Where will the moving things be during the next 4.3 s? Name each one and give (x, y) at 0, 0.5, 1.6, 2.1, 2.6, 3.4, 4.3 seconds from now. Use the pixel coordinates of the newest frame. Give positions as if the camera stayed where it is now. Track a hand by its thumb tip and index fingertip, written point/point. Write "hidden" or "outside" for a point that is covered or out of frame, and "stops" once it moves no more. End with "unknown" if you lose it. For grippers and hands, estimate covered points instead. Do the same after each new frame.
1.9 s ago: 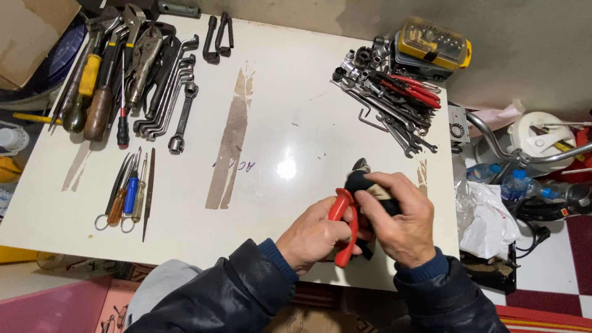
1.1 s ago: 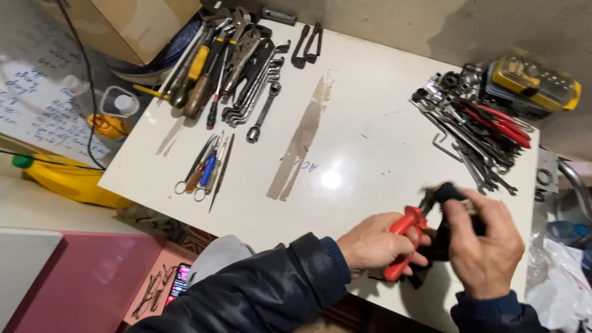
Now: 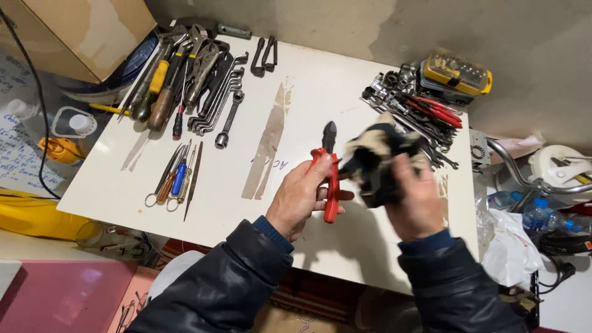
red-handled cutting pliers: (327, 165) (335, 167) (348, 176) (344, 166) (331, 163) (333, 168) (336, 167)
black and beige cloth: (379, 162) (357, 185) (362, 194) (354, 198) (352, 205) (356, 190) (363, 202)
left hand: (330, 158)/(336, 173) (322, 156)/(344, 184) (341, 164)/(369, 184) (328, 156)/(351, 168) (323, 142)/(345, 157) (325, 156)/(354, 157) (346, 159)/(353, 161)
right hand: (398, 152)/(394, 142) (350, 198)/(361, 173) (363, 209)/(359, 175) (359, 210)/(358, 189) (352, 219)/(355, 202) (349, 202)/(357, 180) (346, 215)/(347, 211)

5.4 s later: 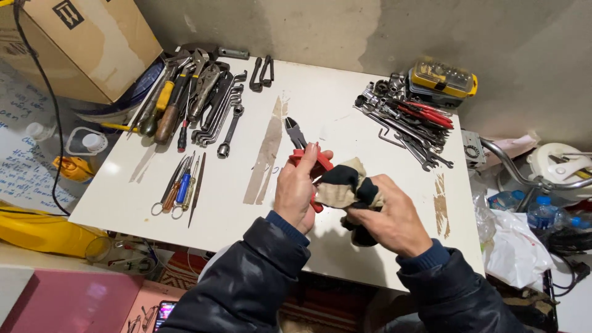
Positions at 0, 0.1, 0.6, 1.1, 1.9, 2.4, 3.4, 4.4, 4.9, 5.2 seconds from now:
red-handled cutting pliers: (309, 159) (310, 159) (342, 174) (333, 172) (326, 168) (325, 165) (347, 177) (337, 170) (332, 171) (331, 172)
black and beige cloth: (350, 191) (357, 189) (372, 186) (371, 189) (353, 209) (360, 192) (368, 205) (380, 208) (377, 217) (375, 211)
left hand: (314, 145)/(318, 150) (315, 145)/(319, 149) (353, 166)/(354, 172) (342, 160)/(346, 171) (336, 154)/(339, 165) (339, 151)/(340, 168) (353, 165)/(347, 189) (350, 156)/(335, 180) stops
right hand: (347, 210)/(354, 192) (344, 210)/(349, 178) (367, 188)/(366, 177) (374, 181)/(376, 169) (340, 231)/(340, 209) (366, 191)/(358, 198) (354, 189)/(354, 197) (388, 184)/(385, 186) (398, 167)/(376, 176) (367, 185)/(370, 196)

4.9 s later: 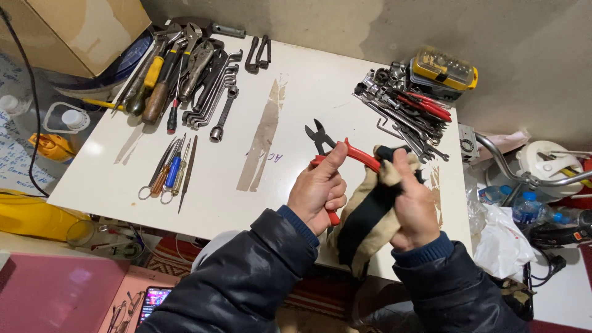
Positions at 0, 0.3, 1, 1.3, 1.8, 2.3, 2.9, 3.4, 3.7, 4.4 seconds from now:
red-handled cutting pliers: (330, 157) (329, 158) (334, 153) (329, 153) (324, 153) (322, 148) (320, 151) (338, 151) (335, 158) (339, 159)
black and beige cloth: (373, 205) (372, 200) (373, 195) (376, 197) (371, 200) (370, 205) (371, 200) (375, 190) (355, 203) (377, 182)
left hand: (346, 142)/(334, 168) (346, 144)/(332, 170) (353, 143)/(337, 162) (345, 141)/(332, 165) (340, 142)/(331, 162) (335, 138)/(325, 157) (330, 137)/(323, 169) (365, 152)/(334, 150) (353, 151)/(348, 167) (355, 158)/(351, 162)
right hand: (397, 155)/(374, 164) (365, 173)/(367, 184) (365, 178)/(369, 158) (390, 159)/(378, 164) (360, 179)/(366, 179) (378, 164)/(369, 161) (390, 163)/(382, 159) (361, 173)/(363, 172) (356, 191)/(348, 195) (389, 175)/(376, 170)

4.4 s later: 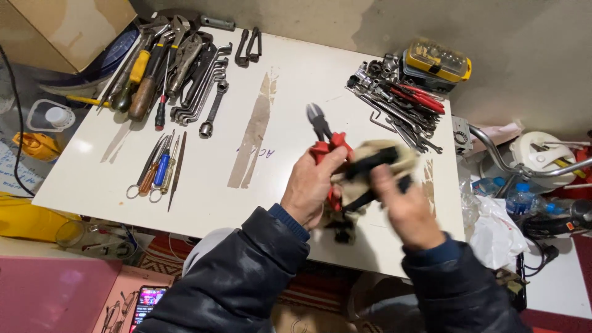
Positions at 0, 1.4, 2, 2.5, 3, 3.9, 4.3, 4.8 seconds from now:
red-handled cutting pliers: (329, 153) (351, 149) (343, 142) (340, 158) (342, 156) (336, 145) (354, 161) (339, 149)
black and beige cloth: (368, 176) (369, 199) (376, 192) (375, 191) (362, 194) (365, 194) (371, 205) (363, 199)
left hand: (345, 152)/(342, 156) (341, 143)/(345, 164) (332, 137)/(340, 160) (329, 145)/(338, 170) (343, 147)/(339, 170) (333, 132)/(335, 157) (357, 150)/(351, 174) (336, 136)/(340, 161)
right hand: (380, 169)/(367, 164) (372, 160)/(369, 156) (399, 148)/(391, 156) (371, 158)/(383, 164) (368, 169)/(367, 170) (366, 167)/(365, 166) (378, 165)/(369, 158) (377, 167)/(369, 164)

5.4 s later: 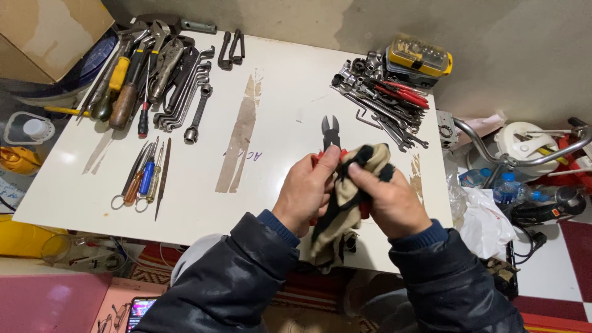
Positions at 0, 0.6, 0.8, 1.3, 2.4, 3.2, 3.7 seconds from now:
red-handled cutting pliers: (331, 158) (313, 147) (312, 145) (333, 156) (318, 153) (308, 162) (311, 161)
black and beige cloth: (348, 197) (342, 203) (350, 200) (354, 196) (367, 192) (350, 201) (380, 169)
left hand: (337, 142)/(334, 169) (312, 133)/(316, 159) (312, 131)/(316, 157) (340, 148)/(333, 172) (339, 148)/(337, 161) (335, 149)/(336, 158) (321, 144)/(332, 161)
right hand: (349, 167)/(344, 172) (359, 185)/(346, 180) (357, 166)/(349, 166) (364, 155)/(356, 156) (377, 153)/(369, 162) (341, 193)/(344, 181) (410, 137)/(400, 132)

